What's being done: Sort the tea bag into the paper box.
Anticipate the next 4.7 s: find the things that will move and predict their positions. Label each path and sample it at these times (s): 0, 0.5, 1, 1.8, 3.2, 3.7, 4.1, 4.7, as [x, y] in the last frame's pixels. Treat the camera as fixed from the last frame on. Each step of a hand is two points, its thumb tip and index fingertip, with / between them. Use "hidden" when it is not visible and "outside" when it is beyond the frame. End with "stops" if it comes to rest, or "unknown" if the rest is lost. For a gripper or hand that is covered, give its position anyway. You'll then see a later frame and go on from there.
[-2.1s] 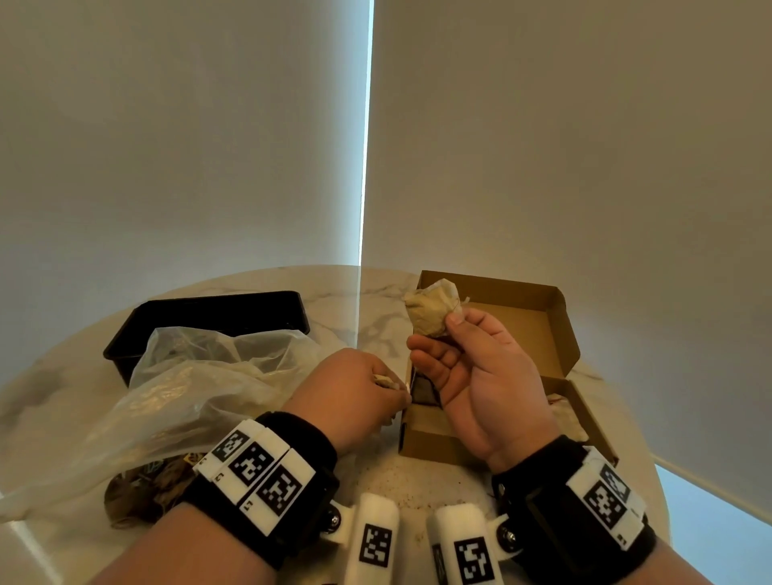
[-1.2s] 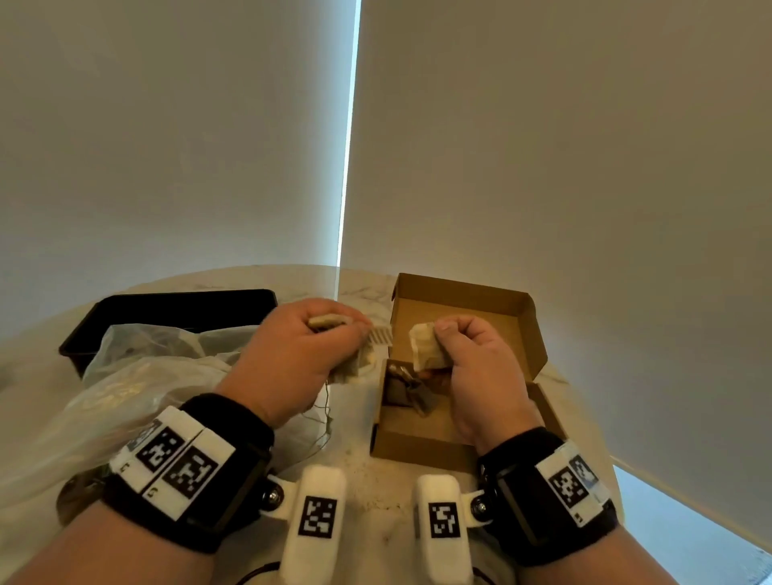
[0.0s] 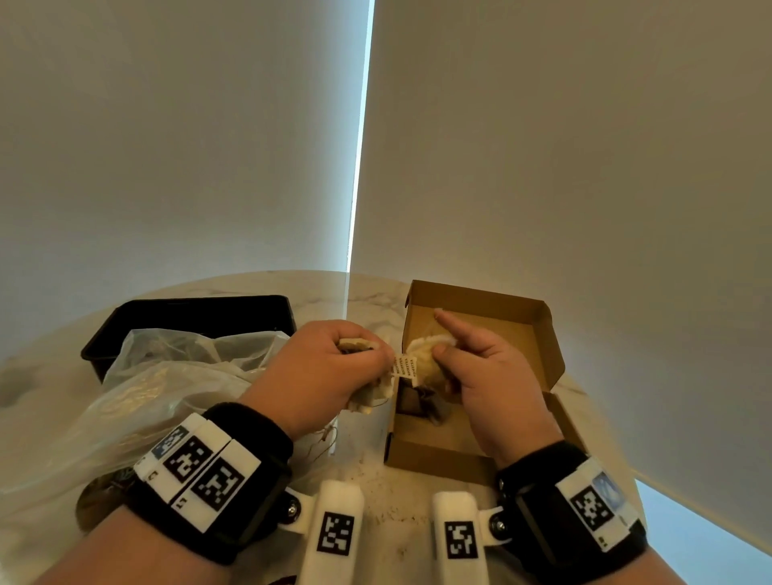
bunch of tea bags: [365, 380] [372, 382] [362, 383] [372, 388] [341, 368] [330, 357] [335, 360] [336, 368]
cream tea bag: [428, 359] [412, 364] [507, 381] [523, 433] [541, 442] stops
brown tea bag: hidden hidden hidden hidden hidden [333, 379] [341, 393] [406, 373]
left hand: [390, 350]/[396, 361] [391, 336]/[393, 357] [399, 370]/[386, 380] [401, 406]/[386, 393] [311, 304]/[374, 332] [286, 305]/[352, 323] [297, 309]/[365, 332] [324, 323]/[349, 336]
right hand: [440, 344]/[433, 309] [412, 357]/[412, 333] [508, 367]/[509, 339] [535, 426]/[532, 426] [410, 345]/[401, 344] [333, 406]/[343, 395] [342, 416]/[313, 399] [402, 356]/[395, 347]

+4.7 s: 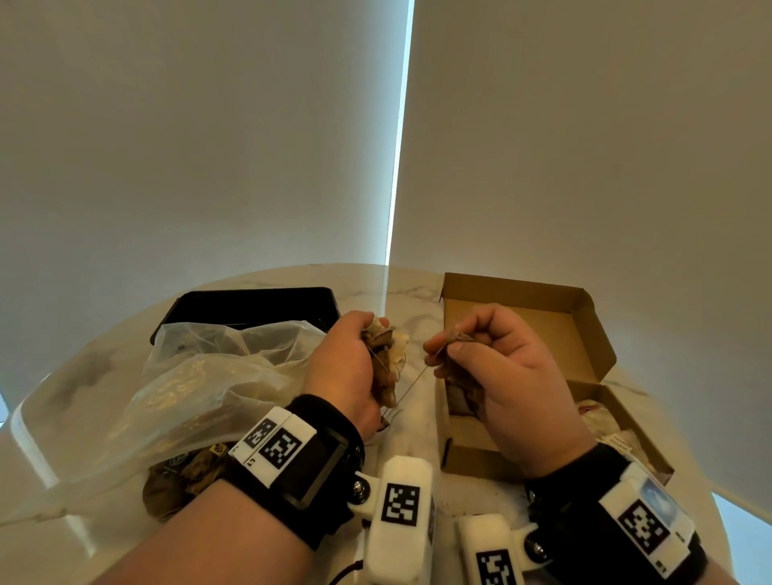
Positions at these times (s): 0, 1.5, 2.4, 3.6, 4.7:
bunch of tea bags: [385, 358] [435, 394] [371, 309] [416, 352] [423, 392]
brown tea bag: [458, 365] [530, 335] [540, 384] [480, 365] [500, 400]
left hand: [373, 314]/[397, 327] [471, 406]/[472, 413] [402, 301]/[410, 303] [450, 353]/[452, 359] [456, 402]/[444, 395]
right hand: [454, 348]/[447, 339] [518, 299]/[503, 297] [499, 368]/[472, 378] [461, 345]/[460, 329] [504, 389]/[504, 370]

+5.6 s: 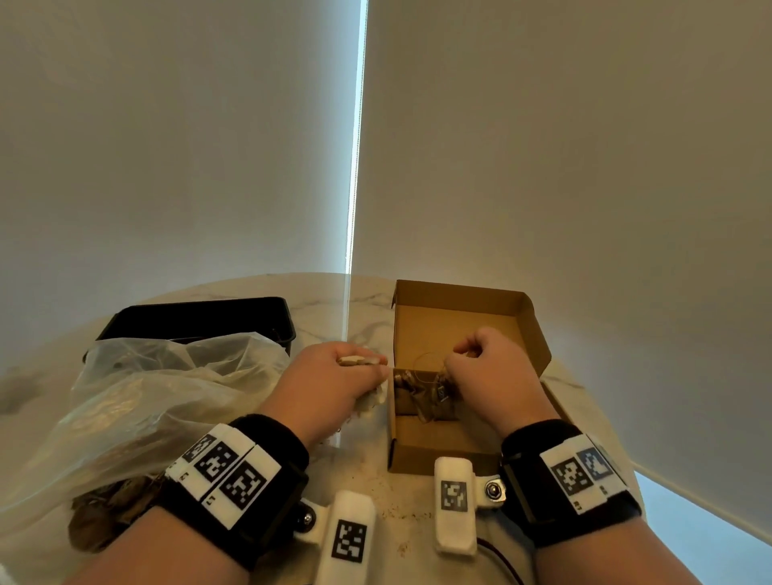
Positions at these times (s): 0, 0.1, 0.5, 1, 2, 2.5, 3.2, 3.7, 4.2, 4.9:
bunch of tea bags: [367, 386] [364, 381] [357, 367] [364, 378] [343, 374] [357, 387] [367, 386] [371, 396] [371, 394] [329, 355]
cream tea bag: hidden hidden [373, 350] [380, 363] [418, 346] [391, 358] [511, 357] [519, 403] [527, 405] [528, 400]
left hand: [386, 360]/[390, 354] [381, 344]/[389, 333] [365, 320]/[374, 303] [378, 333]/[390, 318] [345, 330]/[356, 324] [373, 332]/[380, 346] [401, 399]/[390, 395] [400, 407]/[392, 393] [401, 399]/[389, 392] [327, 296]/[373, 315]
right hand: [452, 355]/[451, 348] [437, 345]/[436, 338] [402, 352]/[393, 337] [395, 345]/[391, 328] [436, 326]/[427, 322] [405, 342]/[404, 339] [521, 343]/[504, 343] [517, 391]/[515, 391] [524, 374]/[520, 377] [391, 338]/[375, 318]

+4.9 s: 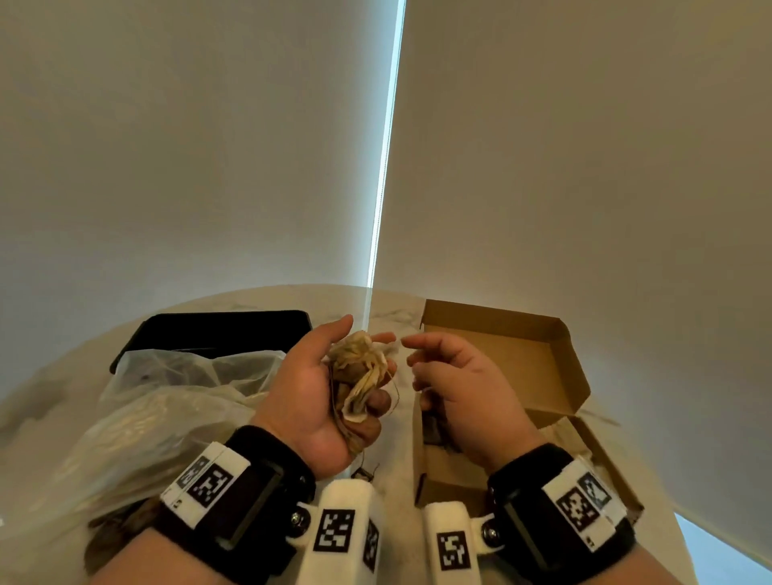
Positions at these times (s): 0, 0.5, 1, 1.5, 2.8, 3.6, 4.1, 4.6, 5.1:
bunch of tea bags: [356, 380] [365, 396] [362, 406] [380, 417] [392, 433] [399, 463] [372, 401] [386, 411] [388, 424]
cream tea bag: [358, 351] [378, 371] [401, 371] [415, 372] [524, 387] [554, 450] [558, 449] stops
cream tea bag: hidden hidden hidden hidden hidden hidden [382, 379] [391, 388] [410, 382]
left hand: [357, 319]/[401, 339] [378, 339]/[414, 361] [378, 350]/[387, 375] [401, 363]/[403, 385] [428, 385]/[420, 393] [435, 435]/[424, 416] [361, 335]/[399, 365] [378, 339]/[412, 378] [406, 355]/[420, 390]
right hand: [418, 364]/[403, 342] [401, 366]/[394, 363] [423, 353]/[415, 354] [426, 350]/[430, 331] [532, 367]/[516, 366] [562, 439]/[561, 443] [438, 330]/[432, 340] [406, 376]/[398, 366] [430, 362]/[417, 368]

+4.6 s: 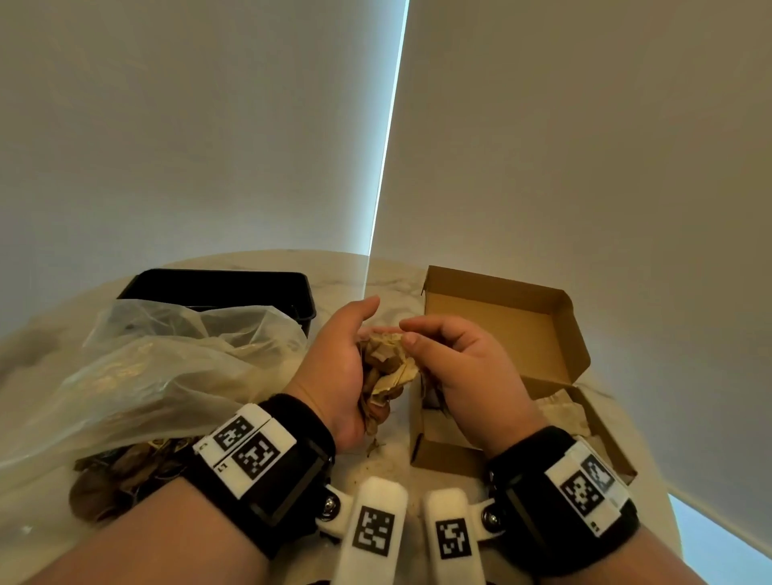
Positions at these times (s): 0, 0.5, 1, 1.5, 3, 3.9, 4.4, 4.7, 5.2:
bunch of tea bags: [385, 370] [386, 383] [391, 381] [388, 372] [397, 433] [372, 356] [379, 367] [382, 374] [376, 382]
cream tea bag: [391, 345] [412, 340] [422, 341] [408, 329] [565, 429] [580, 424] stops
cream tea bag: hidden hidden hidden hidden hidden [388, 340] [393, 352] [399, 361] [430, 355]
left hand: [379, 298]/[413, 339] [408, 315]/[420, 351] [407, 329]/[417, 346] [398, 321]/[403, 326] [437, 407]/[437, 370] [377, 305]/[405, 319] [391, 324]/[409, 334] [405, 333]/[410, 358] [423, 341]/[409, 350]
right hand: [406, 336]/[399, 326] [431, 323]/[418, 328] [441, 317]/[427, 315] [419, 328]/[410, 306] [562, 408]/[562, 421] [428, 326]/[416, 325] [422, 364]/[409, 330] [415, 363]/[405, 350] [450, 342]/[443, 339]

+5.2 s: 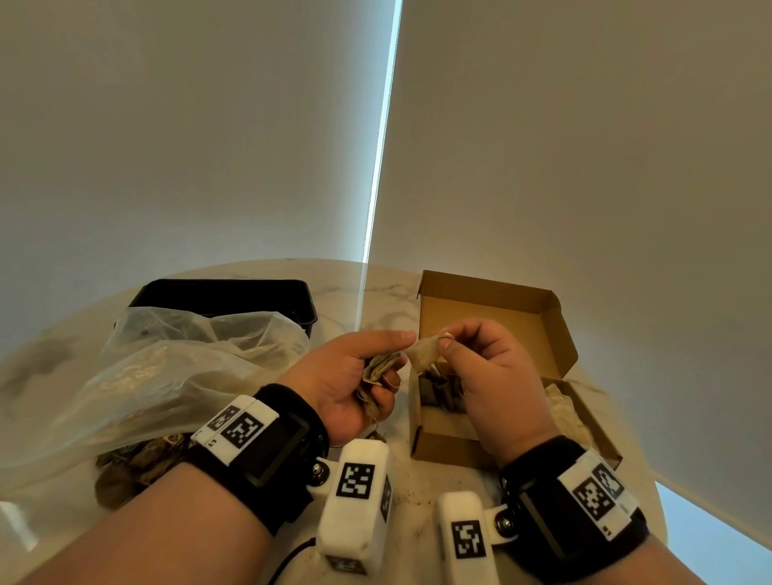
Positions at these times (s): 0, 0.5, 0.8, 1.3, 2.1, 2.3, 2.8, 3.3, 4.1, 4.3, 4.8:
bunch of tea bags: [375, 379] [356, 360] [361, 359] [358, 364] [386, 382] [386, 389] [379, 390] [380, 390] [381, 425] [383, 424] [384, 410]
cream tea bag: [425, 352] [455, 362] [470, 353] [474, 353] [464, 345] [451, 344] [430, 368] [426, 366] [549, 389] [545, 401] [551, 404]
left hand: [417, 339]/[406, 349] [366, 322]/[365, 328] [367, 322]/[367, 330] [372, 319]/[365, 340] [417, 368]/[417, 373] [418, 359]/[424, 362] [418, 351]/[412, 336] [422, 349]/[410, 351] [429, 403]/[416, 363] [429, 405]/[416, 366] [429, 355]/[409, 366]
right hand: [443, 340]/[436, 337] [460, 336]/[455, 328] [480, 333]/[475, 322] [482, 332]/[481, 322] [478, 327]/[476, 316] [473, 326]/[466, 317] [438, 344]/[434, 334] [426, 357]/[431, 337] [545, 383]/[548, 366] [545, 391]/[544, 369] [534, 350]/[550, 324]

